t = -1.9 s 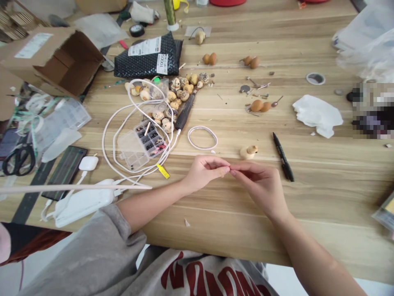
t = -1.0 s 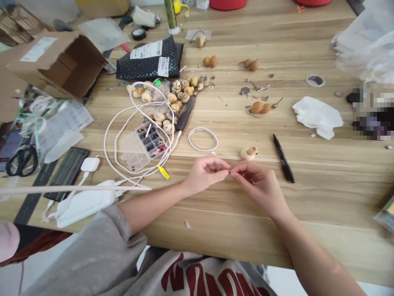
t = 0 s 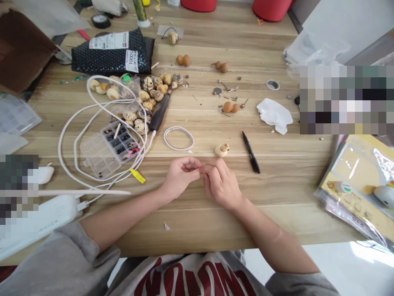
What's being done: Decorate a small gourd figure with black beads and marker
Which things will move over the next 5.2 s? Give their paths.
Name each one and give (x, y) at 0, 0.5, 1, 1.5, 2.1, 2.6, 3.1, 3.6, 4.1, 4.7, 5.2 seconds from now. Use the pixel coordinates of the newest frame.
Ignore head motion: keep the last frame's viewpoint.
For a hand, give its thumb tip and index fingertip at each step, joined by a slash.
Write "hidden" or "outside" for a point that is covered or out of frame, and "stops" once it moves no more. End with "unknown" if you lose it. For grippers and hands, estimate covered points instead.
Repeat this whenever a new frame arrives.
right hand: (207, 172)/(203, 176) (208, 175)/(201, 178) (217, 171)/(212, 172) (205, 176)/(203, 172) (207, 168)/(207, 171) (205, 168)/(207, 170) (205, 169)/(206, 170) (204, 171)/(201, 169) stops

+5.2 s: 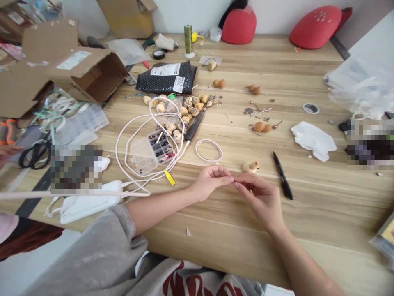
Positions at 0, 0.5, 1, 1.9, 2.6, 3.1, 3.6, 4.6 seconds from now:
left hand: (237, 181)/(230, 178) (235, 182)/(227, 178) (236, 183)/(225, 178) (236, 181)/(225, 179) (236, 183)/(223, 180) (236, 184)/(224, 181) (234, 186)/(225, 185) (235, 184)/(226, 180)

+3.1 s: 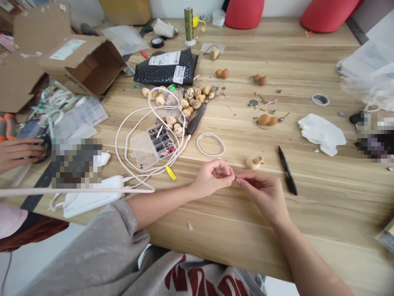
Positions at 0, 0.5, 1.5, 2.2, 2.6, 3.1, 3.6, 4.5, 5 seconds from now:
tiny black bead: (235, 178) (236, 180) (237, 178) hidden hidden (282, 163) (274, 160) (279, 160) (278, 158)
left hand: (239, 180)/(226, 176) (237, 181)/(227, 180) (238, 179)/(229, 175) (241, 179)/(227, 171) (241, 182)/(225, 175) (245, 174)/(246, 161) (259, 170)/(267, 155) (265, 177)/(264, 164) (265, 177)/(260, 165)
right hand: (235, 181)/(235, 179) (235, 183)/(235, 180) (235, 180)/(235, 181) (238, 181)/(234, 175) (245, 181)/(243, 180) (290, 164)/(291, 161) (274, 163)/(274, 160) (285, 163)/(282, 162) (283, 163)/(282, 161)

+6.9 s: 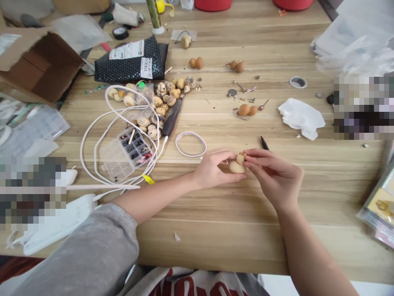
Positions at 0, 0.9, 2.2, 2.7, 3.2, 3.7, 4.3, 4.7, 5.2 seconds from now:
left hand: (248, 179)/(239, 166) (245, 183)/(251, 169) (244, 176)/(244, 169) (244, 175)/(242, 169) (246, 177)/(248, 165) (247, 179)/(252, 160) (245, 166)/(250, 159) (243, 160)/(247, 160) (244, 161)/(244, 167)
right hand: (246, 166)/(247, 161) (253, 169)/(253, 167) (247, 165)/(250, 160) (246, 164)/(249, 159) (249, 163)/(250, 158) (252, 165)/(253, 155) (249, 164)/(255, 142) (247, 164)/(249, 151) (245, 165)/(245, 156)

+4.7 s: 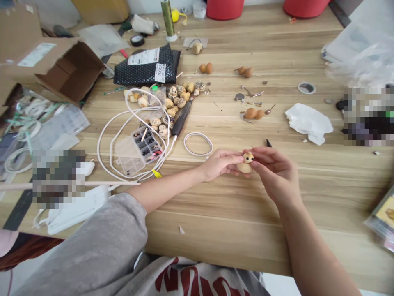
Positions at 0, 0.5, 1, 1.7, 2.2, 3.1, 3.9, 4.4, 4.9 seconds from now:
small pale gourd chick figure: (246, 163) (243, 166) (243, 165) (243, 168) (242, 168) (241, 168) (242, 165) (241, 157) (242, 155)
black marker pen: (269, 143) (269, 143) (269, 143) (269, 143) (269, 143) (269, 143) (269, 143) (269, 155) (299, 163)
tiny black bead: (251, 160) (249, 161) (249, 160) hidden hidden hidden hidden (246, 151) (245, 150)
left hand: (248, 160)/(252, 161) (249, 160)/(249, 167) (249, 160)/(248, 169) (250, 170)/(249, 171) (249, 171)/(244, 176) (247, 171)/(238, 178) (248, 167)/(245, 173) (247, 157)/(248, 157) (246, 156)/(248, 147)
right hand: (252, 163)/(254, 152) (250, 164)/(250, 156) (250, 164)/(251, 157) (252, 172)/(250, 172) (252, 171)/(251, 173) (251, 170)/(250, 171) (251, 165)/(252, 164) (265, 157)/(266, 143) (308, 159)/(316, 146)

